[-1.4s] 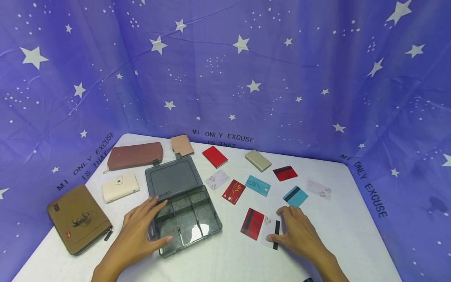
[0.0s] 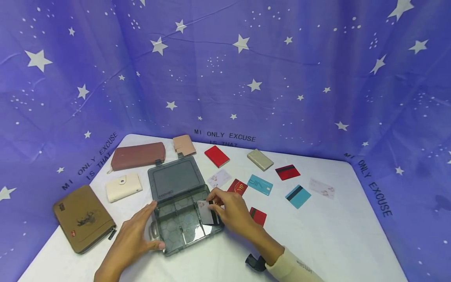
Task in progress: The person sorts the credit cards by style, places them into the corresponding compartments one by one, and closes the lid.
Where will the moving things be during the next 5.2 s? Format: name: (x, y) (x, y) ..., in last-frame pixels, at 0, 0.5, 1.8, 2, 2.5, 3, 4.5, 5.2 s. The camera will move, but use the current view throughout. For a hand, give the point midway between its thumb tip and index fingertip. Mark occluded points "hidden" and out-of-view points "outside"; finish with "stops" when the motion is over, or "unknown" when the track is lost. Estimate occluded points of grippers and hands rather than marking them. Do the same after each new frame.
white floral card with black stripe: (207, 212) (207, 220) stops
red card with black stripe: (258, 217) (258, 217) (237, 216) (227, 206) (190, 218) (190, 228) stops
white floral card: (219, 179) (219, 179) (219, 179) (219, 179) (219, 179) (219, 179) (218, 175) (191, 206)
right hand: (219, 205) (220, 214) (255, 205) (243, 197) (201, 208) (198, 219) (234, 167) (205, 191)

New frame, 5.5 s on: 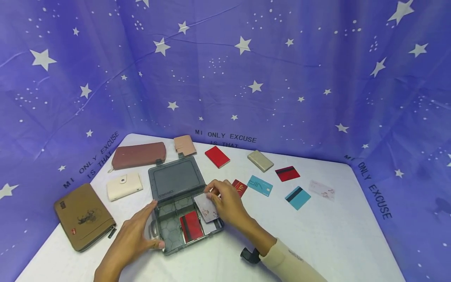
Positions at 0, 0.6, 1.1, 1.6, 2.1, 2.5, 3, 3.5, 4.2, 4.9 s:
white floral card: (206, 208) (209, 219) stops
red VIP card: (239, 188) (239, 188) (236, 190) (230, 192) (202, 207) (192, 225) stops
teal VIP card: (260, 186) (260, 186) (260, 186) (260, 186) (260, 186) (260, 186) (260, 186) (255, 183) (241, 197) (198, 216)
right hand: (215, 195) (221, 207) (249, 193) (244, 185) (215, 198) (201, 214) (208, 208) (258, 180) (251, 188) (210, 206)

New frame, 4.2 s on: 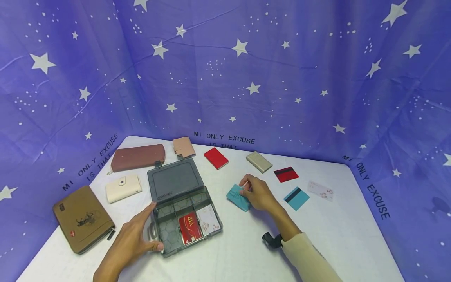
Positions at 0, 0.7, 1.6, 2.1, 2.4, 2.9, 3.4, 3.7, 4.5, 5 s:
teal VIP card: (239, 197) (196, 217) (170, 236) stops
red card with black stripe: (286, 175) (286, 175) (286, 175) (286, 175) (286, 175) (284, 174) (264, 175) (230, 192) (191, 226) (190, 227)
right hand: (250, 189) (208, 207) (179, 231) (231, 189) (278, 173) (299, 177) (280, 169) (246, 182) (198, 214) (218, 205)

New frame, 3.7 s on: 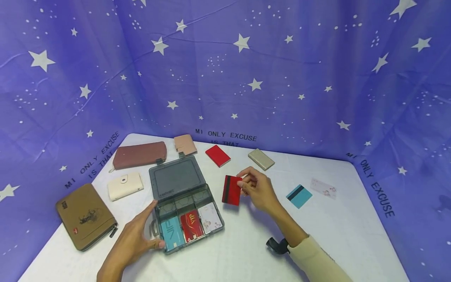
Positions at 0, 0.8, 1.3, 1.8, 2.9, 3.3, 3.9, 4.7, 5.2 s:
red card with black stripe: (232, 190) (192, 225) stops
teal card with black stripe: (299, 196) (299, 196) (299, 196) (299, 196) (241, 205) (190, 215) (172, 234) stops
right hand: (247, 180) (200, 213) (219, 204) (291, 186) (255, 194) (205, 204) (181, 224) (280, 185) (330, 186)

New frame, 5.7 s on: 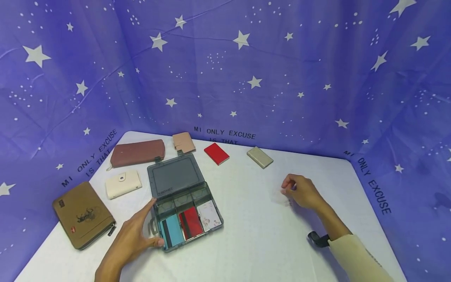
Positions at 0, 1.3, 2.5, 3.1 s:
white floral card: (280, 195) (194, 212) (209, 215) (209, 215)
gray plastic organizer box lid: (175, 175) (175, 175) (174, 174) (180, 194)
right hand: (293, 189) (205, 200) (206, 167) (220, 171)

